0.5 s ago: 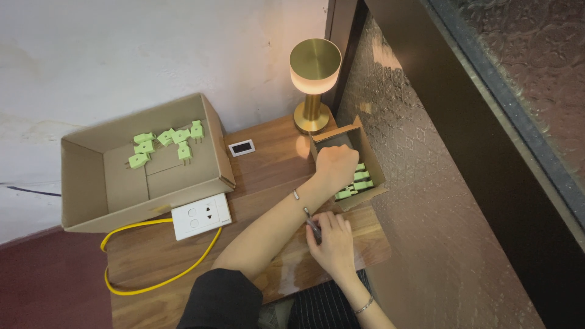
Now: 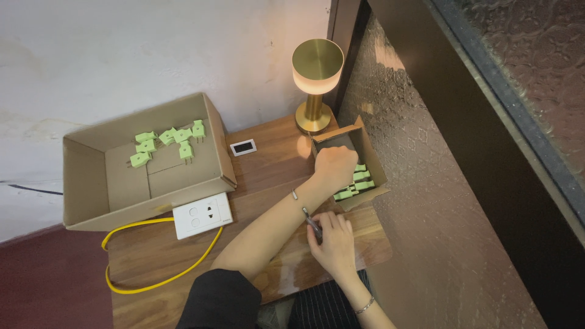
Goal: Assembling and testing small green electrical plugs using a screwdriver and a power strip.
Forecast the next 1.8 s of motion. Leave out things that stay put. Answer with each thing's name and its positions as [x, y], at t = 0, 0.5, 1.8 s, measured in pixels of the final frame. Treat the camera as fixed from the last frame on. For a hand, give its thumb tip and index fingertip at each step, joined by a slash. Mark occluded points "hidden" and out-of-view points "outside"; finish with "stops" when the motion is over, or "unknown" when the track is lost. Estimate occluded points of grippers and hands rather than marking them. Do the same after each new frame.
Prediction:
left hand: [336, 170]/[343, 175] [335, 170]/[341, 174] [339, 166]/[352, 155]

